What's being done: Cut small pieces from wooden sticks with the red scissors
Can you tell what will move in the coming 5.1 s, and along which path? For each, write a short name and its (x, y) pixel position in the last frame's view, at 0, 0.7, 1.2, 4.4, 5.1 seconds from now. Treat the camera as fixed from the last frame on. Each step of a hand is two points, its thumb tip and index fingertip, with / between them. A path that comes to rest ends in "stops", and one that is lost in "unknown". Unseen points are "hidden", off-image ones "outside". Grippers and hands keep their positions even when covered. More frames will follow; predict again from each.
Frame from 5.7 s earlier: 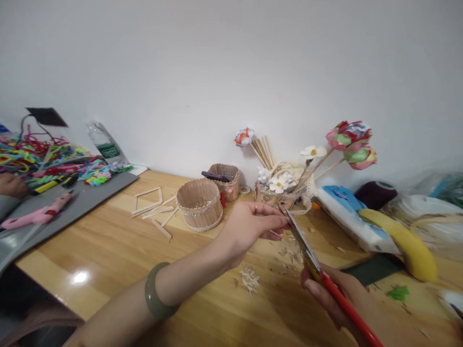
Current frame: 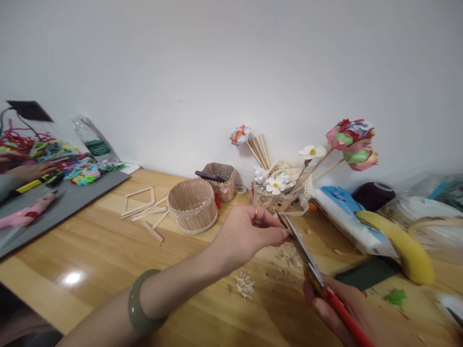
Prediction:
scissors with red and yellow handles: (321, 285) (318, 284) hidden hidden (394, 273)
left hand: (292, 235)/(286, 234) (283, 233)/(284, 235) (282, 233)/(284, 236) (257, 236)/(261, 240) (270, 242)/(271, 239)

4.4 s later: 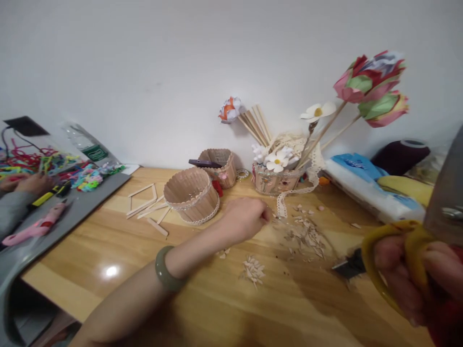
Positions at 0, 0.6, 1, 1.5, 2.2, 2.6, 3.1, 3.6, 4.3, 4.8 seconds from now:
scissors with red and yellow handles: hidden (437, 246) (394, 258) (391, 256) (347, 260) (371, 258) (391, 263) (385, 264) (382, 268) (406, 280)
small wooden stick piece: hidden hidden (326, 254) (330, 274) (297, 232) (306, 238) (323, 264) (323, 266) (320, 266) (325, 274)
left hand: (263, 220)/(269, 223) (279, 224)/(280, 221) (328, 255)/(320, 251) (349, 282)/(327, 272) (303, 233)/(294, 225) (309, 239)/(301, 231) (334, 265)/(319, 259) (334, 269)/(318, 262) (320, 268)/(316, 269) (322, 277)/(318, 274)

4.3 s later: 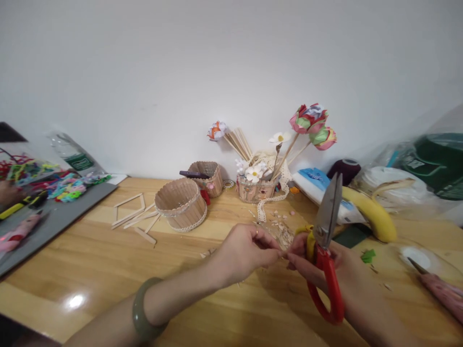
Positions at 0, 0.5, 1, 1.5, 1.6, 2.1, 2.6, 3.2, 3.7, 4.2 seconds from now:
scissors with red and yellow handles: (323, 251) (331, 254) (323, 257) (332, 249) (331, 250) (332, 251) (332, 257) (327, 261) (320, 251) (294, 256)
small wooden stick piece: (284, 254) (285, 258) (284, 254) (283, 247) (283, 248) (288, 250) (289, 255) (287, 258) (278, 239) (264, 212)
left hand: (284, 256)/(282, 258) (284, 261)/(282, 260) (287, 259)/(283, 260) (283, 242)/(279, 243) (285, 244)/(280, 246) (290, 251)/(282, 251) (288, 255)/(285, 256) (287, 259)/(284, 260) (281, 239)/(278, 239) (267, 211)/(260, 212)
right hand: (281, 255)/(291, 259) (283, 259)/(298, 261) (284, 252)/(296, 258) (283, 249)/(286, 250) (282, 252)/(287, 255) (285, 254)/(294, 257) (280, 260)/(295, 263) (278, 264)/(296, 265) (280, 262)/(290, 265) (278, 268)/(278, 273)

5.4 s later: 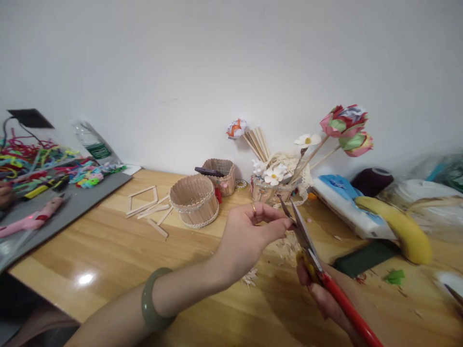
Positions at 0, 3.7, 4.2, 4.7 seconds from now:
scissors with red and yellow handles: (320, 272) hidden hidden (338, 260)
left hand: (294, 220)/(286, 222) (281, 267)/(287, 271) (303, 302)/(307, 307) (306, 251)/(309, 248)

